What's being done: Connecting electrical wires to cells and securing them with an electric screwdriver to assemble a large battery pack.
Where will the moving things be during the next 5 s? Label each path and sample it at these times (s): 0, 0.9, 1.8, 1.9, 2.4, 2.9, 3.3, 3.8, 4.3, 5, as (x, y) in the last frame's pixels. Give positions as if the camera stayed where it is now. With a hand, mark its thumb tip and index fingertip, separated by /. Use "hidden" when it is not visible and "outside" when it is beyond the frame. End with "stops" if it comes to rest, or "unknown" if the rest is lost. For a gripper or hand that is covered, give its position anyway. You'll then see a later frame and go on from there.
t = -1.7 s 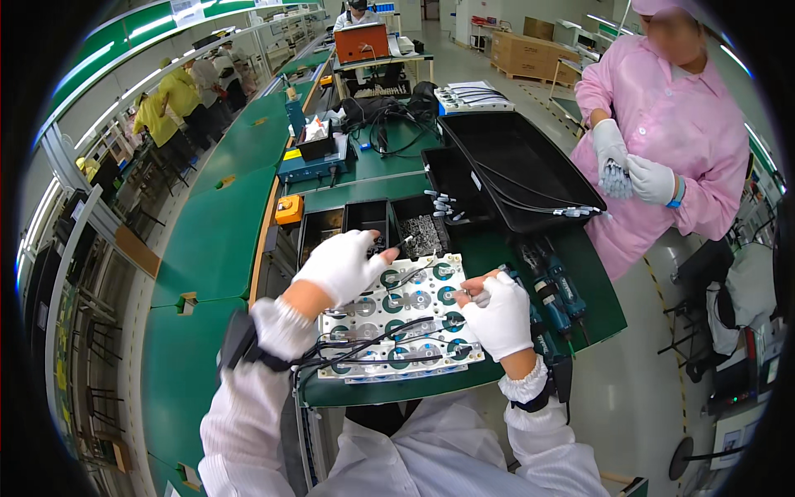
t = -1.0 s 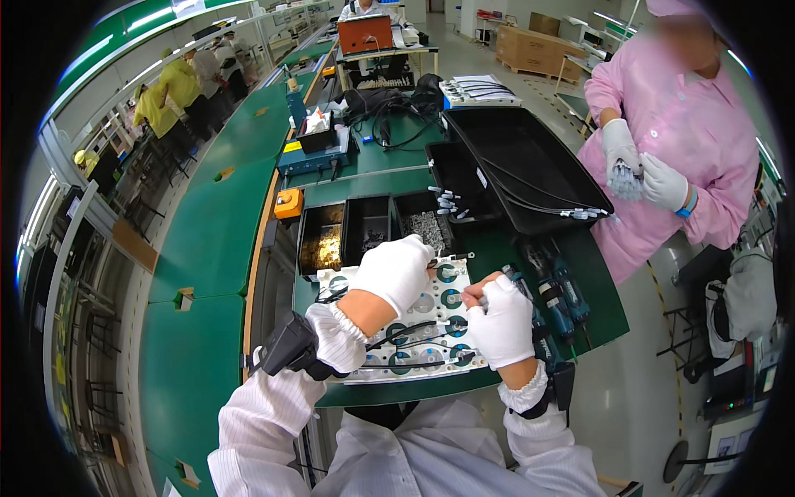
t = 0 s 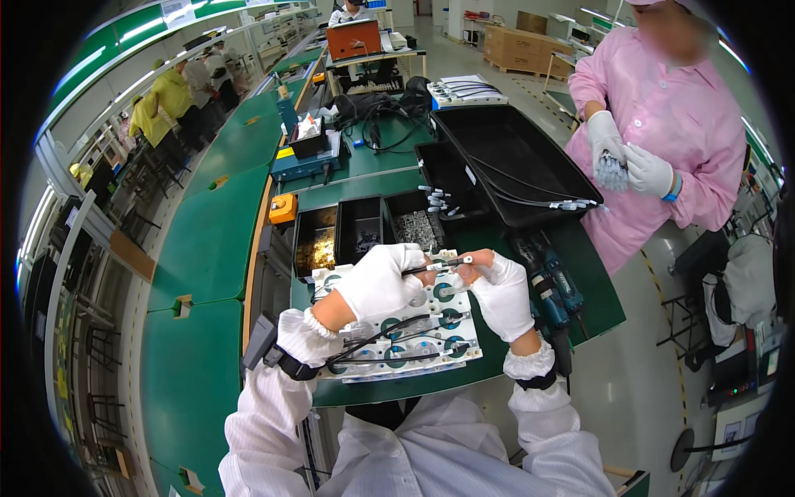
black cable with metal terminal: (412, 270) (392, 284) (399, 291) (399, 291) (401, 293) (371, 298) (358, 305) (358, 303) (363, 303) (386, 297)
left hand: (431, 282)/(429, 279) (426, 284)/(421, 277) (432, 291)/(423, 288) (424, 292)/(426, 287) (415, 297)/(413, 291) (336, 301)/(329, 299) (305, 308)/(295, 309) (323, 383)/(309, 367) (297, 346)/(294, 341) (338, 304)/(342, 300)
right hand: (458, 268)/(455, 261) (457, 260)/(455, 256) (479, 283)/(461, 280) (477, 282)/(461, 281) (473, 284)/(466, 284) (469, 284)/(467, 284) (467, 286)/(471, 286) (465, 286)/(474, 285) (462, 283)/(475, 283) (475, 286)/(470, 281)

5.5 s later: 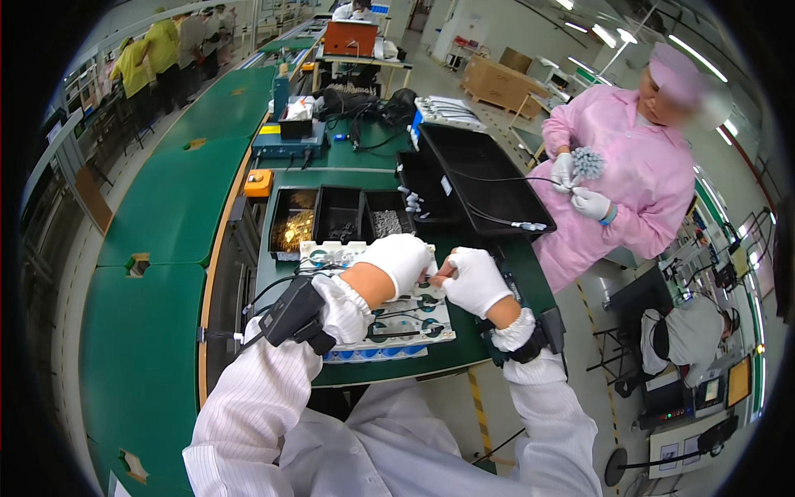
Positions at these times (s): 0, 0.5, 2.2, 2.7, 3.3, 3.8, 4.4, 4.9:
black cable with metal terminal: (317, 270) (291, 272) (324, 283) (324, 283) (324, 283) (324, 283) (324, 283) hidden
black cable with metal terminal: hidden hidden hidden hidden hidden hidden (308, 247) (353, 256)
right hand: (438, 279)/(442, 278) (446, 274)/(441, 269) (435, 283)/(429, 275) (442, 264)/(452, 265) (434, 259)/(445, 257) (439, 265)/(440, 257) (435, 266)/(436, 263) (434, 264)/(431, 262)

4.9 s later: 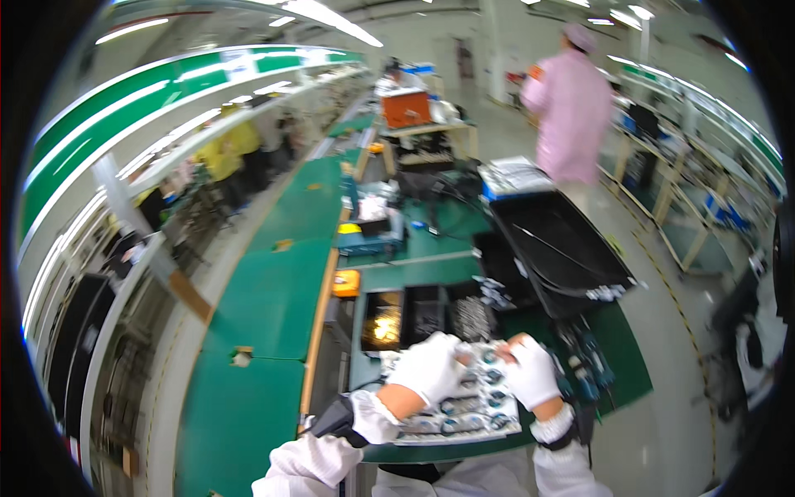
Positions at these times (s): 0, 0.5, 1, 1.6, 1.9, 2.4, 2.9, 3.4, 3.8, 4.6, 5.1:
black cable with metal terminal: (429, 360) (442, 352) (447, 359) (472, 354) (471, 350) (468, 350) (460, 354) (411, 371) (413, 367) (420, 371) (423, 371)
left hand: (468, 363)/(456, 358) (472, 361)/(456, 347) (482, 365)/(473, 346) (482, 359)/(478, 354) (480, 353)/(480, 354) (478, 352)/(478, 355) (475, 353)/(477, 347) (484, 357)/(482, 359) (485, 362)/(484, 357) (491, 356)/(488, 357) (495, 358)/(495, 357)
right hand: (507, 357)/(504, 355) (502, 360)/(503, 354) (507, 356)/(508, 353) (503, 349)/(502, 343) (501, 347)/(500, 339) (501, 356)/(498, 346) (504, 359)/(499, 347) (512, 357)/(507, 352) (509, 354)/(503, 353) (558, 406)/(575, 382) (576, 378)/(562, 372)

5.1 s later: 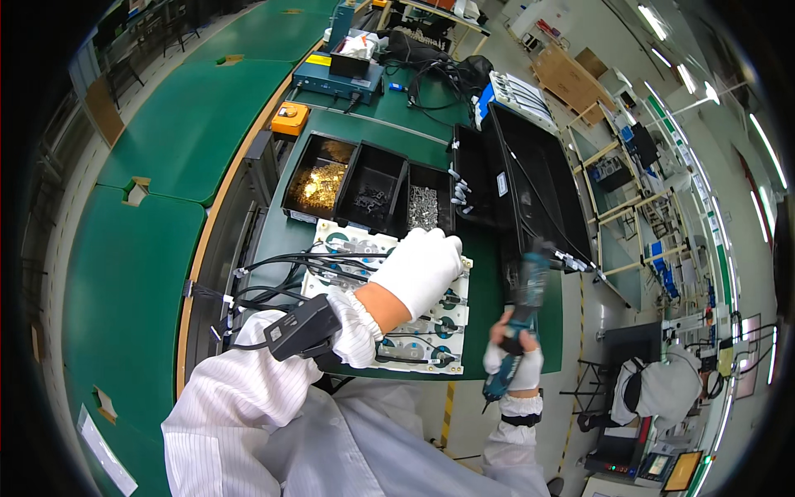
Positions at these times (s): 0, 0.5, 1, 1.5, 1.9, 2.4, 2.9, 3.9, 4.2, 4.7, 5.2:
battery pack with white holders and blue cells: (388, 298) (388, 298) (388, 298) (388, 298) (388, 298) (388, 298) (388, 298) (379, 297) (377, 353) (381, 306) (375, 263)
black cable with metal terminal: (354, 256) (351, 256) (351, 255) (356, 252) (356, 252) (356, 252) (349, 250) (354, 230) (354, 230) hidden hidden
teal electric screwdriver: (518, 321) (586, 260) (573, 227) (588, 272) (578, 262) (567, 279) (481, 296) (499, 321) stops
left hand: (447, 271)/(445, 270) (447, 272)/(447, 273) (448, 270)/(446, 271) (452, 304)/(451, 294) (453, 298)/(451, 293) (405, 263)/(404, 243) (301, 256)/(296, 248) (306, 223)/(323, 223) (299, 276)/(309, 269) (299, 213)/(333, 241) (318, 246)/(321, 244)
right hand: (525, 331)/(507, 316) (564, 254)/(561, 239) (525, 224)/(532, 217) (549, 271)/(555, 255) (533, 260)/(538, 253) (534, 291)/(552, 275) (474, 316)/(490, 305) (413, 353)/(420, 330) (424, 409)/(435, 383) (447, 299)/(459, 315) (434, 257)/(439, 279)

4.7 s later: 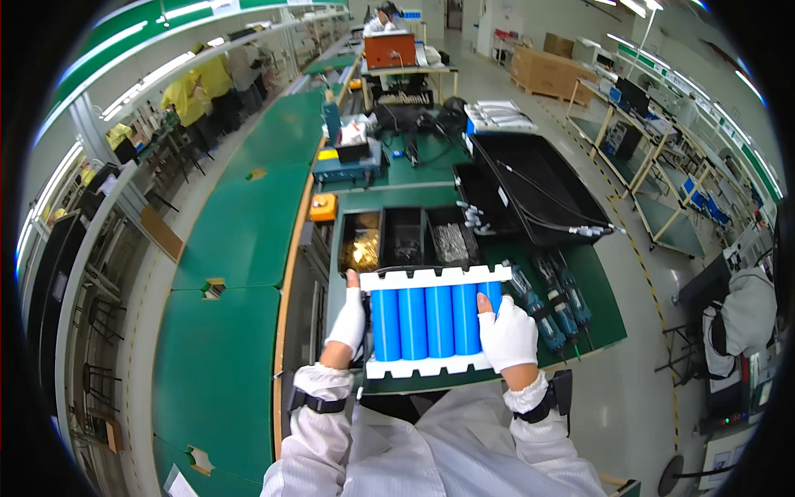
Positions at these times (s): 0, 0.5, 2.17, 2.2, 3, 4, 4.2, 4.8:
battery pack with white holders and blue cells: (430, 322) (424, 298) (433, 311) (434, 312) (437, 339) stops
teal and black electric screwdriver with tape band: (558, 298) (558, 298) (558, 298) (558, 298) (558, 298) (573, 258) (470, 203) (439, 206)
bundle of black wires with white connectors: hidden hidden (345, 339) (346, 340) (331, 360) (309, 334) stops
left hand: (350, 273)/(385, 290) (378, 302)/(381, 300) (370, 302)/(374, 321) (369, 302)/(373, 322) (308, 366)/(309, 372) (382, 332)/(372, 329) (381, 330)/(373, 328) (383, 326)/(382, 300)
right hand: (480, 300)/(499, 312) (463, 273)/(479, 292) (483, 273)/(489, 297) (482, 273)/(488, 297) (579, 313)/(591, 301) (656, 277)/(581, 239) (458, 253)/(382, 239) (444, 247)/(372, 251)

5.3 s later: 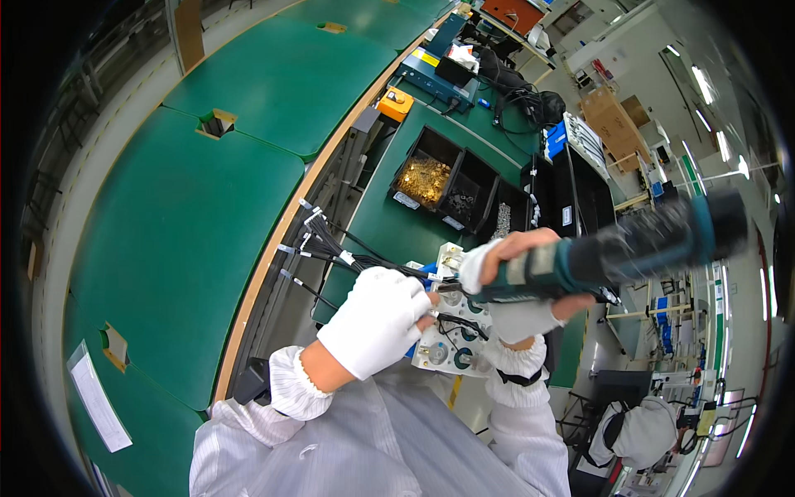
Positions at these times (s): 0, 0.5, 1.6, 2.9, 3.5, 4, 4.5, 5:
teal and black electric screwdriver with tape band: (602, 255) (603, 324) (603, 390) (553, 331) stops
bundle of black wires with white connectors: (342, 255) (347, 268) (339, 272) (351, 273) (439, 330) (430, 328) (437, 324) (424, 328)
left hand: (418, 315)/(427, 304) (402, 342)/(408, 340) (420, 327)/(416, 325) (422, 341)/(412, 330) (407, 334)/(409, 333) (401, 323)/(400, 321) (413, 310)/(402, 309) (420, 315)/(408, 316)
right hand: (602, 313)/(507, 250) (606, 394)/(517, 308) (492, 375)/(496, 380) (564, 342)/(570, 338) (449, 363)/(456, 352) (449, 360)/(456, 356) (455, 355)/(463, 345) (435, 362)/(452, 355)

